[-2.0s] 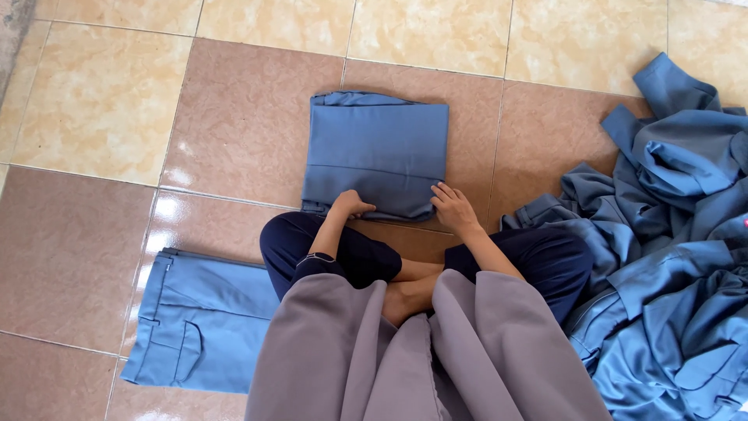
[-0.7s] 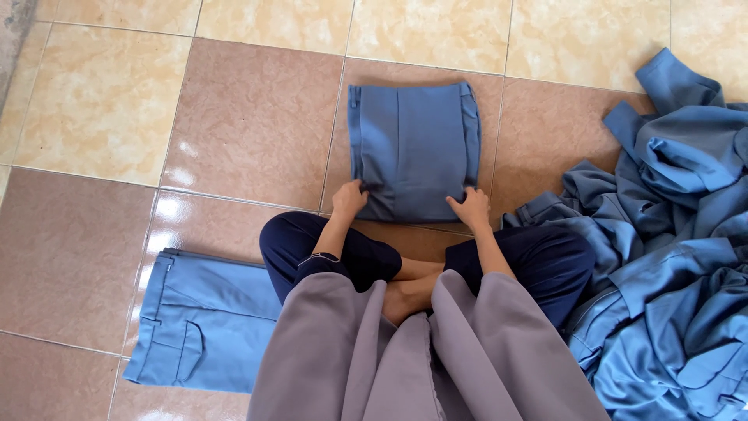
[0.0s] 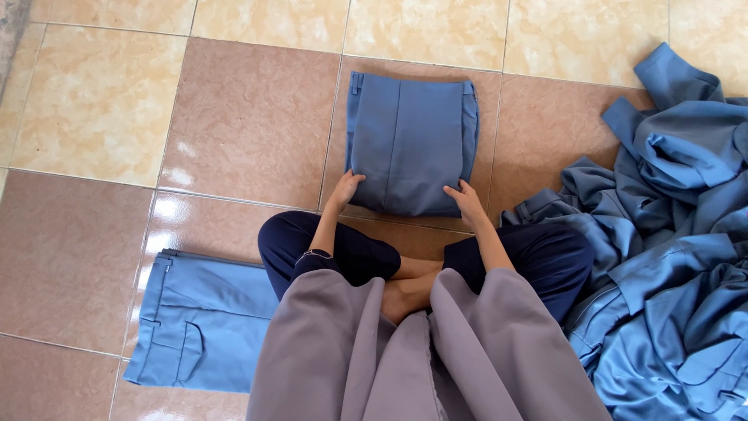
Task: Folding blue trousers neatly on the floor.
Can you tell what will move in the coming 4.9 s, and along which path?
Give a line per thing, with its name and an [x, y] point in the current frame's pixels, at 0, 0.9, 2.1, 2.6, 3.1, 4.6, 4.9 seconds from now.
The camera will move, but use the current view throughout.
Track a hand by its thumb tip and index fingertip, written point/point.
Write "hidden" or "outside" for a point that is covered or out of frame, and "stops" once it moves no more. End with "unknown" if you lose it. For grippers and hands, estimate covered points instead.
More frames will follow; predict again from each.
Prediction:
folded blue trousers: [411, 145] [409, 154] [468, 110] [429, 147] [428, 143] [407, 159] [408, 159]
left hand: [370, 174]/[360, 168] [353, 186]/[346, 189] [444, 163]/[441, 148] [346, 168]/[342, 166] [371, 182]/[363, 178] [360, 180]/[345, 181] [362, 178]/[352, 171]
right hand: [444, 187]/[451, 176] [452, 192]/[462, 187] [443, 140]/[443, 128] [374, 225]/[374, 196] [471, 189]/[490, 177] [449, 186]/[460, 182] [446, 187]/[457, 183]

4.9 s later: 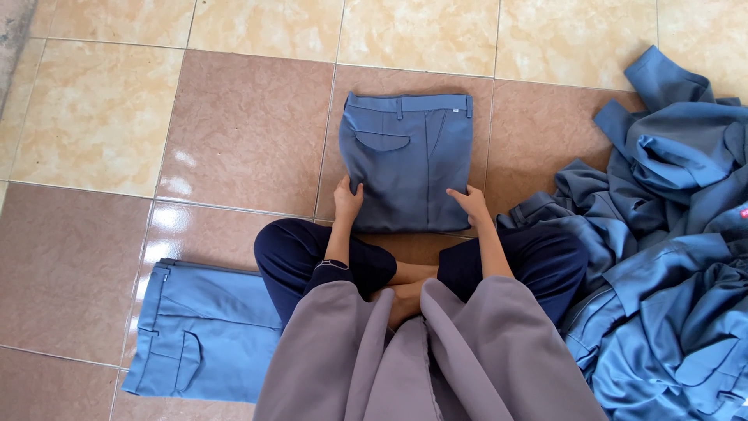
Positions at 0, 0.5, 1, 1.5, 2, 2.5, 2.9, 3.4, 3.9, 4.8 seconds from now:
folded blue trousers: [407, 164] [405, 166] [407, 170] [406, 172] [407, 179] [412, 180] [408, 163] [355, 178] [214, 259] [183, 341]
left hand: [361, 184]/[351, 177] [374, 203]/[359, 200] [367, 202]/[356, 202] [351, 192]/[343, 191] [358, 177]/[354, 184] [364, 165]/[360, 169] [347, 164]/[346, 165] [283, 202]/[287, 203] [151, 327]/[163, 321] [187, 390]/[184, 398]
right hand: [444, 190]/[455, 187] [446, 194]/[459, 193] [452, 202]/[462, 200] [459, 191]/[468, 190] [453, 199]/[458, 190] [453, 174]/[464, 178] [462, 171]/[461, 169] [411, 178]/[418, 167] [257, 235]/[274, 209] [222, 296]/[223, 279]

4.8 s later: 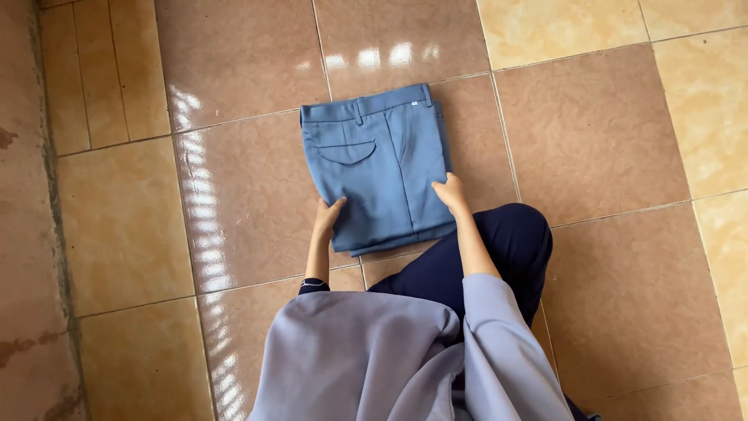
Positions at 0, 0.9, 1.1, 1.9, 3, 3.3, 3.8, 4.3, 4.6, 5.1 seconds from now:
left hand: [346, 196]/[331, 192] [334, 196]/[322, 191] [341, 179]/[313, 161] [385, 176]/[364, 157] [560, 181]/[566, 142] [641, 251]/[662, 214] outside/[745, 407] outside outside outside
right hand: [432, 185]/[442, 176] [431, 179]/[438, 165] [406, 155]/[421, 127] [401, 170]/[407, 148] [596, 192]/[638, 174] [677, 279]/[732, 279] outside outside outside outside

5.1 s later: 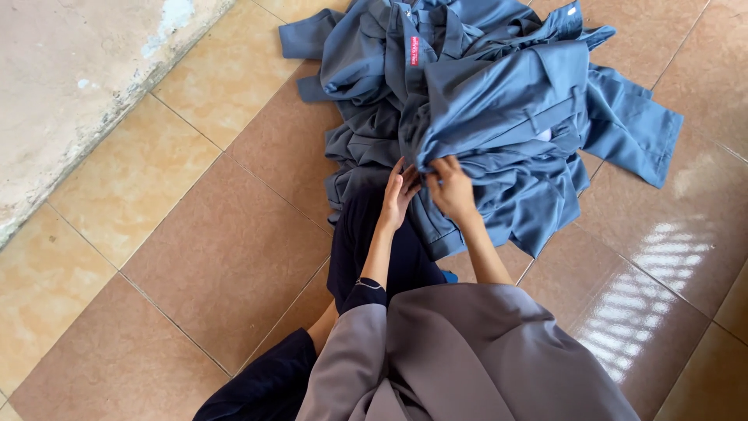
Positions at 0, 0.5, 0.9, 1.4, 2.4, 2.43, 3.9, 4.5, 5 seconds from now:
crumpled blue trousers: [503, 111] [456, 141] [444, 154] [419, 159] [237, 264] [240, 263] [263, 250] [267, 247] [269, 234]
left hand: [402, 172]/[403, 155] [367, 180]/[372, 170] [358, 174]/[369, 165] [367, 179]/[373, 170] [170, 333]/[190, 319] [171, 335]/[190, 321] [213, 338]/[196, 358] [273, 308]/[248, 305] [244, 322]/[219, 328]
right hand: [429, 177]/[429, 166] [418, 184]/[408, 167] [438, 170]/[490, 124] [446, 158]/[440, 159] [208, 263]/[213, 256] [213, 261]/[217, 245] [281, 233]/[291, 242] [276, 255]/[273, 247] [274, 187]/[259, 172]

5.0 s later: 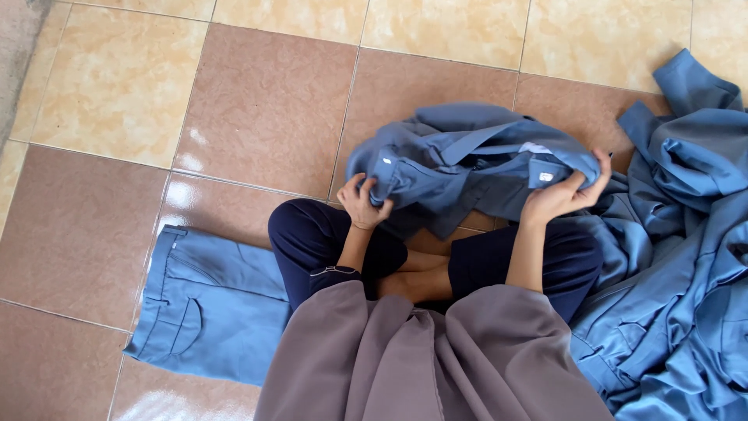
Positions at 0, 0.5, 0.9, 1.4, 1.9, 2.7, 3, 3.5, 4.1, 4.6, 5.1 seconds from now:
crumpled blue trousers: [465, 164] [451, 176] [453, 175] [456, 171] [454, 177] [455, 176] [445, 163] [448, 176] [446, 178] [441, 168] [451, 173]
left hand: [388, 197]/[376, 181] [350, 186]/[336, 169] [359, 175]/[336, 174] [363, 171]/[352, 168] [364, 181]/[355, 168] [363, 175]/[354, 171] [360, 151]/[357, 150] [389, 161]/[373, 124] [377, 161]/[370, 136] [370, 165]/[360, 142] [380, 152]/[364, 132]
right hand: [577, 165]/[598, 146] [475, 166]/[490, 131] [481, 139]/[495, 132] [535, 169]/[557, 137] [503, 153]/[512, 139] [516, 150]/[519, 144] [481, 135]/[491, 135] [401, 169]/[406, 111] [429, 158]/[424, 157] [446, 113]/[468, 124] [400, 149]/[395, 111]

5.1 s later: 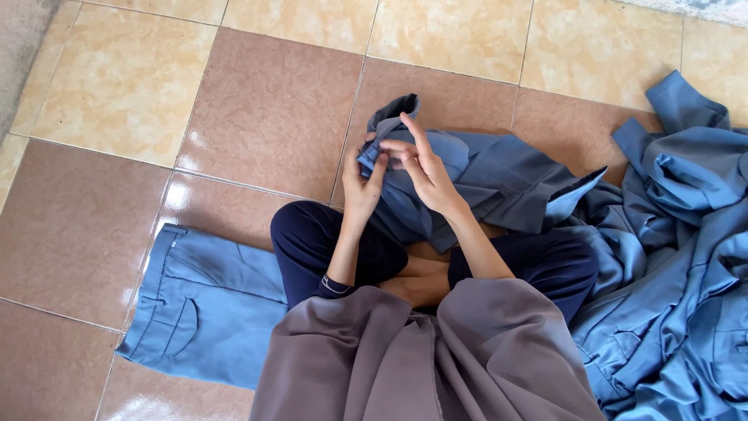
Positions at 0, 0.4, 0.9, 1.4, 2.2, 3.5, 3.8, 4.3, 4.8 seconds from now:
crumpled blue trousers: [456, 178] [431, 165] [428, 168] [426, 172] [430, 176] [466, 138] [468, 133] [431, 137] [423, 145]
left hand: [386, 155]/[372, 134] [349, 139]/[335, 143] [345, 141]/[335, 160] [319, 135]/[315, 149] [303, 132]/[295, 133] [389, 198]/[389, 185] [379, 170]/[382, 165] [290, 130]/[291, 123] [382, 174]/[377, 161]
right hand: [407, 152]/[404, 115] [398, 192]/[433, 163] [417, 177]/[421, 170] [472, 180]/[483, 178] [488, 168]/[481, 167] [475, 186]/[475, 187] [476, 182]/[477, 181] [468, 186]/[475, 186] [475, 195]/[475, 190]

